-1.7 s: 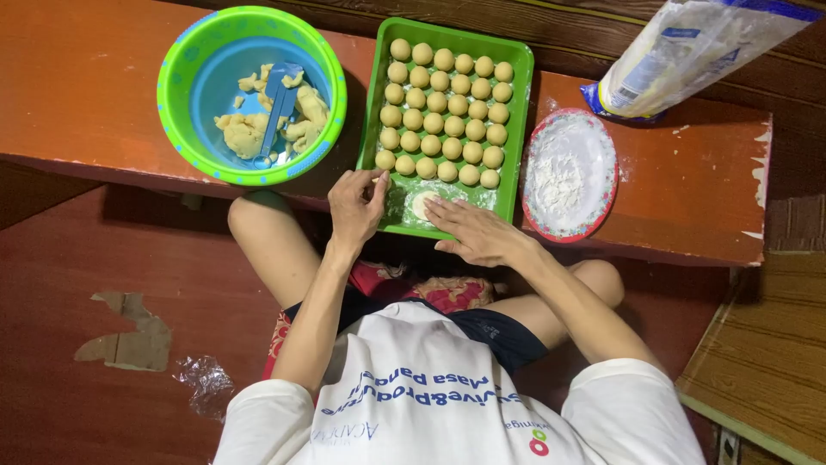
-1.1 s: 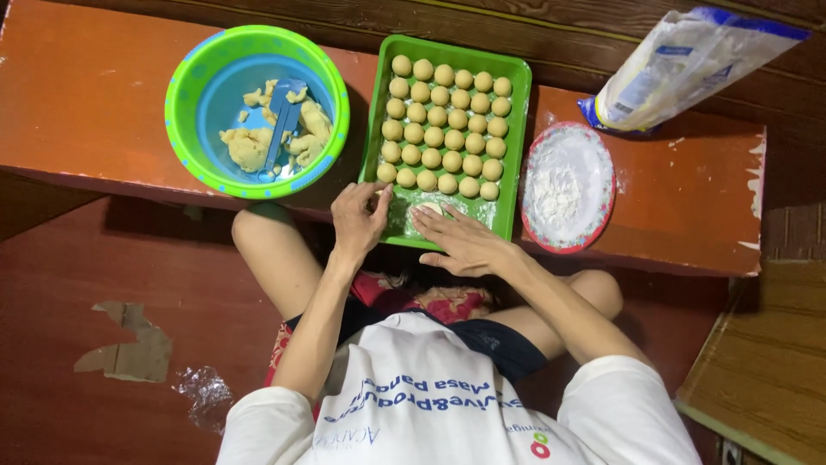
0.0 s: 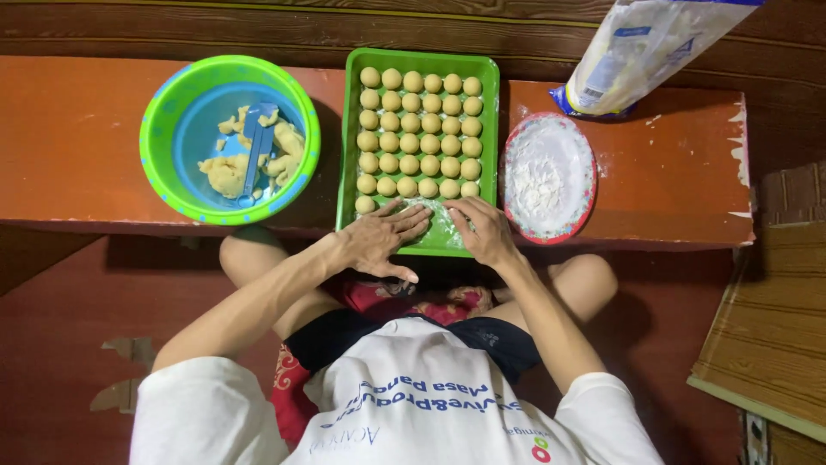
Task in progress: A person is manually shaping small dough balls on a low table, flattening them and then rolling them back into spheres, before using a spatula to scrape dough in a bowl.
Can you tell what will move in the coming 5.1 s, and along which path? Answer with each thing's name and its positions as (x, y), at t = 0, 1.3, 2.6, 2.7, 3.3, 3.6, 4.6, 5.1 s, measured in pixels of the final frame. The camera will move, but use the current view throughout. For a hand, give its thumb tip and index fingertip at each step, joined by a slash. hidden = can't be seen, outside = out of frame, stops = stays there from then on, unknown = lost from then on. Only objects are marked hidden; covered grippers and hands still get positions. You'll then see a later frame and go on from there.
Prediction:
left hand: (416, 284)/(426, 222) (359, 197)/(361, 196) (359, 202)/(362, 201) (359, 202)/(362, 201) (358, 199)/(362, 200) (356, 200)/(360, 199) (375, 207)/(373, 203) (395, 216)/(408, 201)
right hand: (451, 210)/(443, 206) (417, 233)/(388, 189) (411, 220)/(397, 164) (410, 221)/(397, 166) (416, 219)/(407, 166) (418, 223)/(408, 170) (403, 218)/(393, 172) (438, 210)/(447, 193)

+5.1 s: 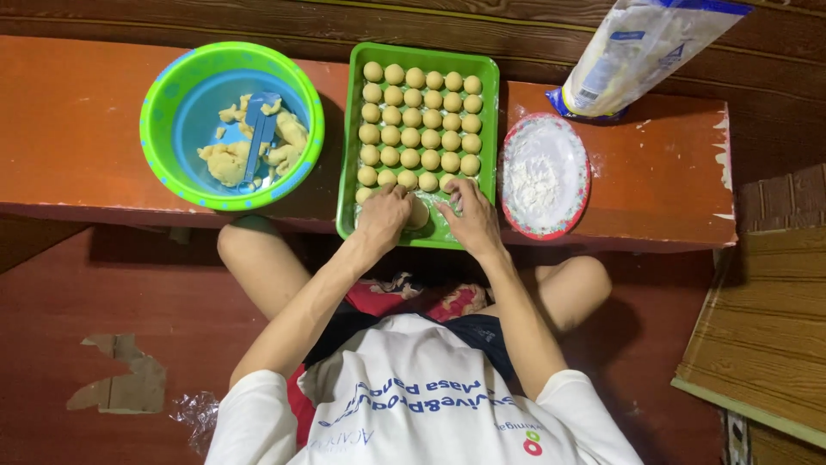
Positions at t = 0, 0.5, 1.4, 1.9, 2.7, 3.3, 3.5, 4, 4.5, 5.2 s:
flat pale dough disc: (416, 214) (421, 201) (412, 194) (418, 193) (417, 184) (412, 184) (414, 186) (418, 185) (410, 191) (410, 189)
left hand: (395, 211)/(408, 197) (418, 198)/(415, 191) (409, 199)/(409, 189) (412, 198)/(414, 192) (409, 185)/(413, 180) (408, 180)/(408, 182) (412, 190)/(411, 181) (410, 184)/(410, 182) (404, 180)/(406, 180) (404, 186)/(403, 182)
right hand: (438, 205)/(447, 189) (425, 212)/(428, 188) (428, 194)/(424, 183) (426, 191)/(424, 181) (427, 187)/(429, 172) (420, 186)/(426, 168) (424, 181)/(422, 169) (417, 187)/(424, 165) (408, 201)/(416, 178) (419, 185)/(428, 164)

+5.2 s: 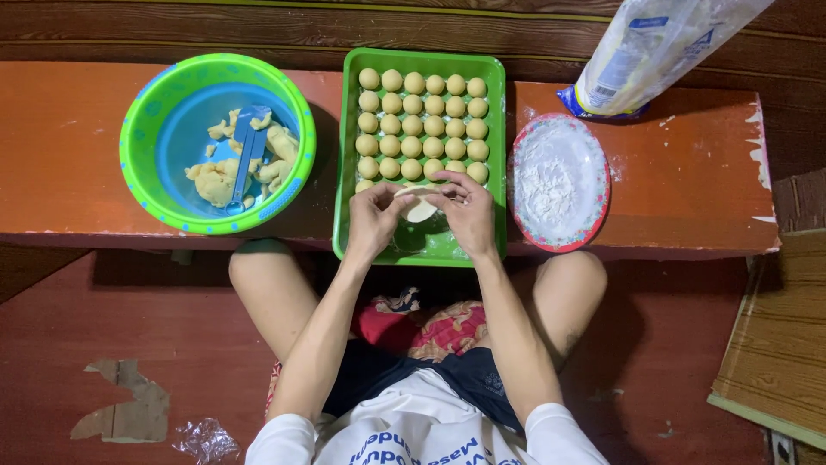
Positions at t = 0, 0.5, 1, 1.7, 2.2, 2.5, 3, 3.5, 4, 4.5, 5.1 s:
left hand: (410, 200)/(409, 196) (415, 201)/(410, 201) (423, 211)/(416, 206) (418, 203)/(418, 198) (411, 196)/(416, 193) (413, 200)/(415, 197) (413, 199)/(413, 196) (417, 201)/(412, 193) (406, 192)/(411, 194) (418, 204)/(417, 203) (416, 202)/(418, 206)
right hand: (426, 199)/(435, 176) (433, 191)/(435, 180) (435, 193)/(444, 172) (438, 191)/(450, 169) (425, 203)/(431, 189) (427, 196)/(431, 188) (427, 200)/(429, 190) (431, 195)/(437, 179) (421, 205)/(430, 188) stops

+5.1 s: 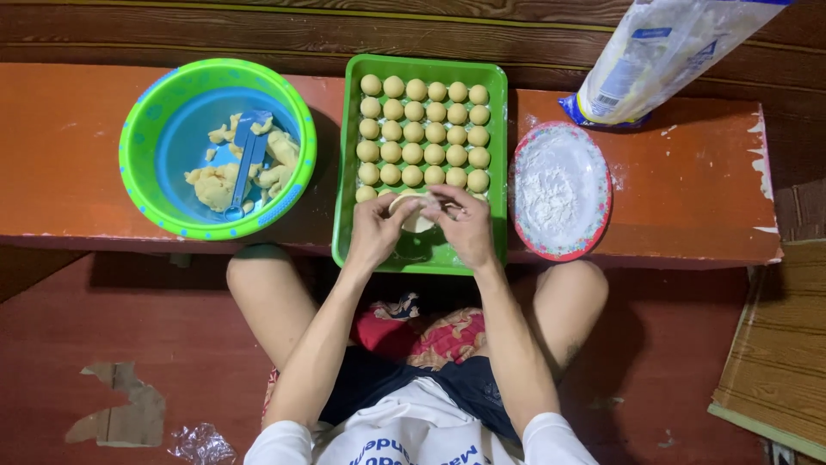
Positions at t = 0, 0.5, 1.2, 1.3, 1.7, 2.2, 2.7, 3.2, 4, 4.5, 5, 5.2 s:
left hand: (415, 205)/(417, 210) (417, 206)/(416, 210) (413, 203)/(414, 205) (423, 212)/(419, 202) (413, 201)/(414, 206) (413, 200)/(412, 196) (419, 202)/(411, 196) (420, 206)/(416, 196) (418, 207)/(415, 196) (408, 200)/(405, 194) stops
right hand: (419, 214)/(428, 187) (433, 199)/(439, 177) (429, 202)/(434, 191) (429, 197)/(434, 187) (422, 211)/(433, 183) (416, 214)/(434, 170) (429, 200)/(429, 191) (434, 197)/(433, 188) (433, 197)/(438, 179) (423, 212)/(435, 171) (428, 200)/(434, 183) (422, 206)/(429, 197)

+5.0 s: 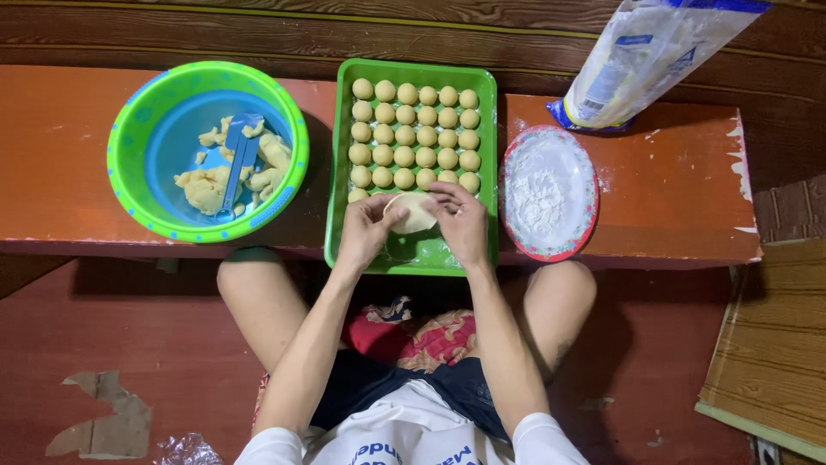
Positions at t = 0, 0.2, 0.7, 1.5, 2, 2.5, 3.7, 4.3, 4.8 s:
left hand: (407, 211)/(406, 200) (402, 208)/(401, 199) (407, 205)/(401, 199) (403, 205)/(407, 210) (409, 209)/(412, 195) (407, 205)/(404, 202) (412, 214)/(407, 203) (413, 217)/(412, 205) (394, 201)/(398, 196)
right hand: (422, 204)/(428, 187) (416, 209)/(423, 200) (422, 210)/(424, 205) (426, 198)/(427, 185) (425, 206)/(431, 184) (408, 223)/(415, 197) (426, 201)/(430, 194) (419, 203)/(425, 191) (415, 210)/(423, 202)

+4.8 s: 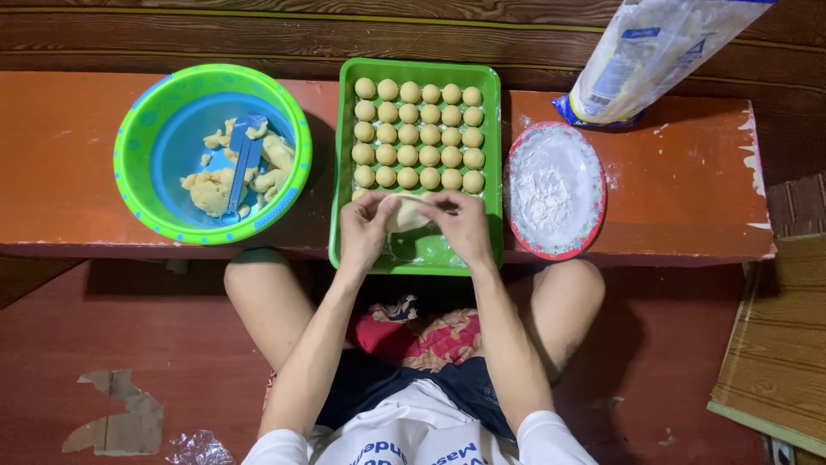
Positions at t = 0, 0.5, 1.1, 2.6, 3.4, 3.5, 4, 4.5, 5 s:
left hand: (395, 202)/(399, 197) (408, 206)/(401, 199) (408, 207)/(407, 204) (409, 206)/(404, 201) (412, 208)/(411, 198) (403, 205)/(406, 204) (407, 209)/(402, 203) stops
right hand: (417, 211)/(425, 202) (411, 221)/(418, 202) (420, 207)/(427, 197) (419, 211)/(425, 197) (419, 217)/(420, 205) (433, 201)/(431, 192) (423, 209)/(427, 200) (424, 209)/(429, 196) (427, 203)/(430, 194)

